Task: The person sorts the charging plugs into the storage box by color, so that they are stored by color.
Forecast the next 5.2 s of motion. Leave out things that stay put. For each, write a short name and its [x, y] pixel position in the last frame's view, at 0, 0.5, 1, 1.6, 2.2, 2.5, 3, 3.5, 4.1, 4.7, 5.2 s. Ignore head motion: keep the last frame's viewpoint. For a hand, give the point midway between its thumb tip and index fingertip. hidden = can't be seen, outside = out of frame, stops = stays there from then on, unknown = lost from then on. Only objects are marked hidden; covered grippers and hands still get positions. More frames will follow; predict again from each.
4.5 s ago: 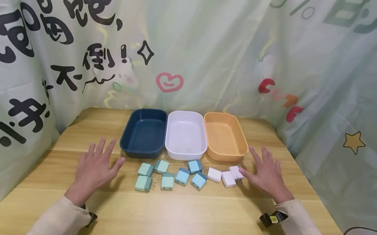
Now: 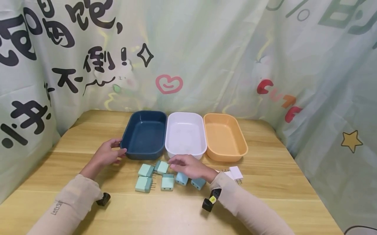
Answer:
mint green charging plug: [167, 182] [167, 182] [167, 182] [166, 182] [167, 178] [166, 174] [162, 169] [159, 162] [155, 155] [151, 147] [148, 142]
right hand: [172, 166] [169, 175] [171, 183] [170, 184] [171, 179] [170, 175] [167, 169] [164, 163] [160, 156] [156, 148] [153, 144]

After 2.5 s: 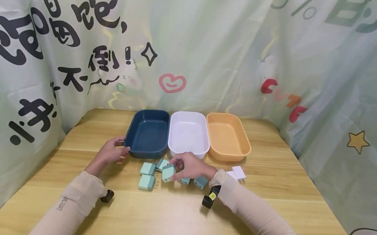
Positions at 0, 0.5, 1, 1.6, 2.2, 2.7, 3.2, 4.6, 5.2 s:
mint green charging plug: [168, 173] [165, 167] [162, 161] [158, 154] [154, 146] [151, 141] [151, 137] [148, 136] [145, 143]
right hand: [173, 173] [170, 167] [167, 162] [163, 155] [159, 147] [156, 142] [155, 138] [151, 135] [153, 133]

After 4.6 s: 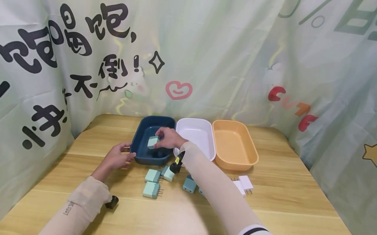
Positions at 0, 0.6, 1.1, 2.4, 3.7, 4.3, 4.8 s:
right hand: [157, 142] [158, 140] [160, 140] [162, 156] [168, 175] [169, 180] [170, 180]

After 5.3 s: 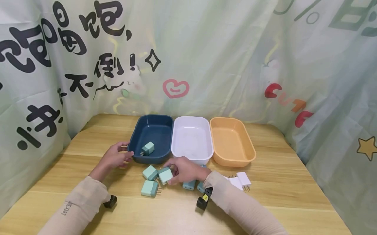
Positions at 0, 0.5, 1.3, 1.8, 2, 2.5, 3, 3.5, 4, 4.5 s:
mint green charging plug: [166, 175] [164, 172] [161, 165] [160, 159] [159, 156] [159, 150] [157, 144] [156, 140] [156, 136] [155, 135]
right hand: [168, 177] [167, 173] [164, 166] [162, 160] [162, 157] [161, 151] [160, 145] [160, 140] [160, 137] [159, 135]

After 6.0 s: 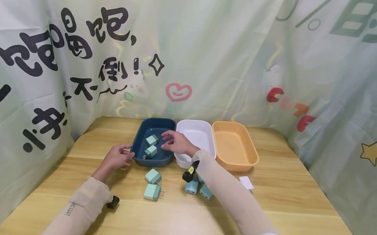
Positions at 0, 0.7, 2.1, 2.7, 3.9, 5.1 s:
mint green charging plug: [152, 192] [152, 192] [151, 194] [150, 200] [153, 189] [153, 171]
right hand: [164, 142] [161, 159] [157, 195] [155, 201] [157, 192] [155, 174]

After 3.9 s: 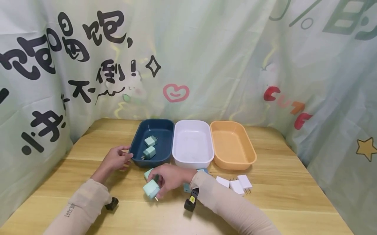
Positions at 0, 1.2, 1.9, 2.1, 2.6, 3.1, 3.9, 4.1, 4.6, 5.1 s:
mint green charging plug: [151, 189] [151, 171] [151, 155] [152, 152] [156, 146] [160, 142] [160, 139] [160, 139] [161, 148] [161, 148]
right hand: [155, 192] [154, 174] [154, 157] [153, 153] [158, 146] [161, 143] [162, 141] [162, 140] [163, 138] [165, 139]

